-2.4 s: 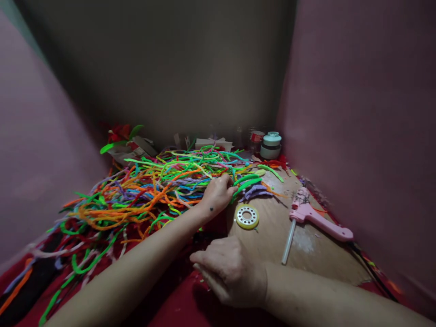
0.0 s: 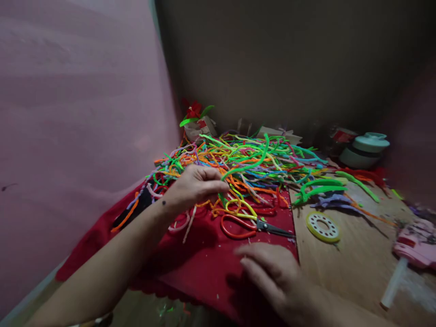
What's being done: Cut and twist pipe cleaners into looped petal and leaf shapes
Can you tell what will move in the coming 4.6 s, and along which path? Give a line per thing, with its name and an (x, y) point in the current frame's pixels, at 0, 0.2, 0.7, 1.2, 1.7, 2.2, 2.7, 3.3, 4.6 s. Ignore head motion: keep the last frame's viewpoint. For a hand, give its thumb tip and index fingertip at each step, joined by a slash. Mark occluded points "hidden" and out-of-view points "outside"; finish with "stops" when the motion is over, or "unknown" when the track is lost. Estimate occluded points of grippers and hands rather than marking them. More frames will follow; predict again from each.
green pipe cleaner: (253, 164) (277, 209) (278, 227) (268, 216) (222, 188) hidden hidden hidden hidden
left hand: (230, 189)/(223, 197) (247, 229)/(240, 239) (252, 254)/(244, 259) (230, 217)/(231, 223) (203, 187)/(204, 192) (204, 185)/(207, 169) (202, 208)/(206, 203) (197, 187)/(200, 188) (178, 146)/(179, 151)
right hand: (248, 260)/(242, 263) (270, 214)/(260, 206) (284, 202)/(282, 208) (286, 202)/(282, 203) (283, 202)/(275, 199) (273, 213)/(266, 217) (270, 215)/(264, 219) (268, 217)/(263, 220) (250, 213)/(244, 211)

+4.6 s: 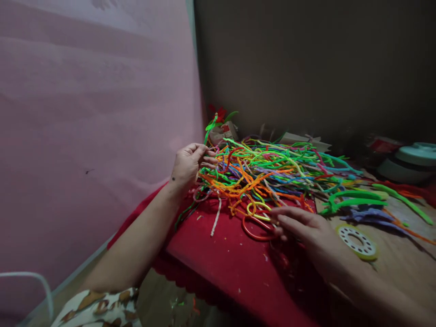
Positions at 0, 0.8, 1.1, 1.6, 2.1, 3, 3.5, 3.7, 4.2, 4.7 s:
green pipe cleaner: (206, 141) (222, 147) (252, 184) (276, 205) (287, 210) (289, 215) (291, 217) (293, 205) (291, 230) (289, 240)
left hand: (209, 147)/(209, 151) (223, 149)/(221, 159) (254, 190)/(249, 199) (260, 218)/(258, 230) (254, 222)/(248, 232) (231, 226)/(232, 235) (247, 235)/(242, 247) (256, 229)/(254, 240) (226, 180)/(227, 182) (222, 175)/(224, 178)
right hand: (274, 213)/(267, 211) (226, 190)/(224, 181) (257, 173)/(251, 174) (293, 178)/(298, 175) (325, 184)/(329, 178) (346, 180)/(349, 181) (352, 181)/(361, 177) (331, 190)/(328, 185) (304, 209)/(298, 204) (296, 214)/(289, 210)

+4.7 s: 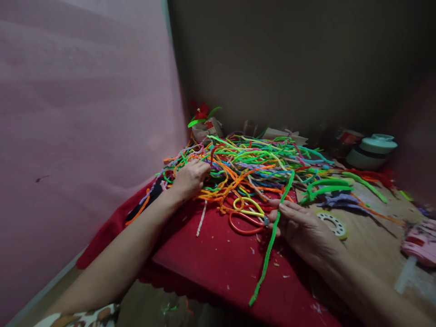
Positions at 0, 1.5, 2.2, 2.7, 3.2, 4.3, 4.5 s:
green pipe cleaner: (274, 233) (304, 242) (310, 236) (317, 243) (311, 239) (293, 216) (293, 200)
green pipe cleaner: hidden (270, 194) (288, 192) (266, 183) (288, 221) (279, 203) (284, 205)
green pipe cleaner: hidden (241, 236) (238, 250) stops
left hand: (207, 174)/(209, 177) (250, 129)/(246, 128) (291, 192)/(288, 193) (276, 173)/(279, 175) (306, 226)/(295, 210) (279, 204)/(281, 207) (282, 213)/(281, 214)
right hand: (279, 207)/(272, 203) (275, 203)/(273, 214) (288, 198)/(292, 209) (301, 187)/(280, 198) (309, 187)/(270, 205) (282, 211)/(283, 221) (288, 198)/(283, 214)

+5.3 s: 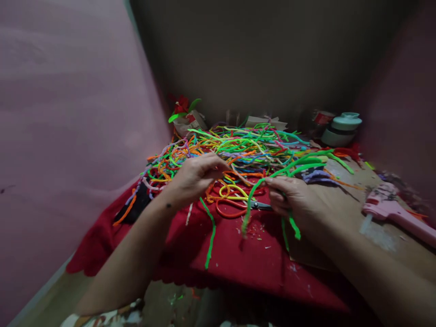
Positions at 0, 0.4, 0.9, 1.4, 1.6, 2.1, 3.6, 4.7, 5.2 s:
green pipe cleaner: (281, 188) (273, 183) (272, 185) (266, 199) (264, 198) (256, 192) (243, 199) (249, 204) (255, 194)
green pipe cleaner: (269, 179) (263, 181) (266, 178) (258, 195) (256, 196) (253, 188) (242, 197) (248, 201) (253, 191)
green pipe cleaner: (213, 225) (215, 208) hidden hidden hidden hidden hidden hidden hidden
left hand: (226, 174)/(232, 175) (206, 200)/(206, 209) (233, 190)/(246, 170) (254, 166)/(259, 174) (259, 171)/(263, 180) (242, 158)/(244, 163) (233, 160)/(231, 164) (251, 180)/(238, 187) (252, 179)/(242, 187)
right hand: (264, 180)/(271, 189) (261, 181)/(264, 191) (262, 179)/(268, 191) (255, 193)/(257, 205) (253, 197)/(251, 206) (251, 189)/(246, 198) (245, 217)/(235, 214) (255, 210)/(247, 211) (250, 190)/(250, 196)

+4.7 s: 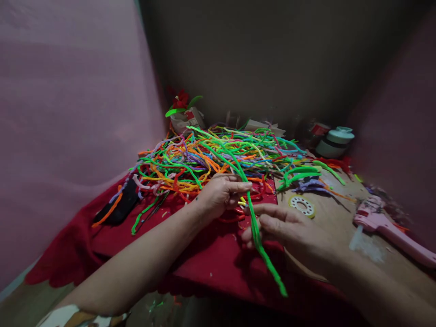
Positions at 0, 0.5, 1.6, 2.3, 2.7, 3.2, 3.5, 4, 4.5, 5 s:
green pipe cleaner: (251, 211) (257, 200) (263, 197) (258, 197) (259, 199) (263, 213) (278, 199) (295, 196) (274, 204) (274, 211)
green pipe cleaner: (251, 208) (254, 198) (260, 195) (255, 196) (256, 198) (260, 214) (275, 201) (294, 191) (271, 205) (271, 207)
left hand: (254, 186)/(240, 192) (255, 185)/(244, 193) (252, 194)/(262, 191) (255, 202)/(256, 204) (254, 201)/(258, 203) (259, 212)/(245, 213) (268, 206)/(261, 209) (264, 209)/(256, 208) (277, 204)/(259, 214) (266, 191)/(252, 201)
right hand: (259, 218)/(249, 219) (252, 196)/(251, 203) (259, 190)/(260, 198) (256, 197)/(258, 205) (260, 201)/(261, 208) (271, 220)/(266, 230) (279, 203)/(280, 210) (278, 202)/(292, 213) (277, 210)/(275, 217) (269, 209)/(268, 219)

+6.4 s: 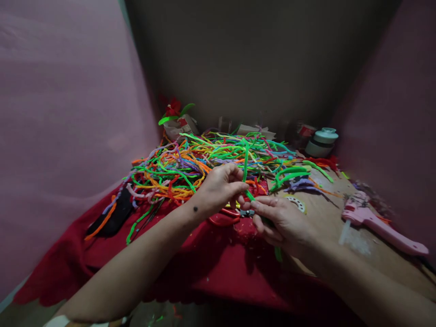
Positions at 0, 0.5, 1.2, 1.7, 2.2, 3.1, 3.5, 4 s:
green pipe cleaner: (252, 198) (254, 203) (259, 220) (273, 216) (266, 214) (271, 219) (261, 213) (253, 204)
green pipe cleaner: (250, 195) (251, 200) (257, 220) (270, 216) (263, 214) (269, 219) (259, 213) (251, 204)
left hand: (249, 187)/(244, 183) (247, 189)/(245, 195) (249, 189)/(248, 194) (250, 188)/(252, 192) (253, 184)/(249, 187) (256, 180)/(260, 186) (252, 180)/(240, 195) (251, 182)/(243, 198)
right hand: (250, 203)/(243, 208) (254, 197)/(244, 205) (251, 195)/(251, 208) (256, 194)/(258, 211) (251, 193)/(249, 205) (252, 199)/(255, 212) (252, 207)/(250, 217) (251, 208)/(249, 217)

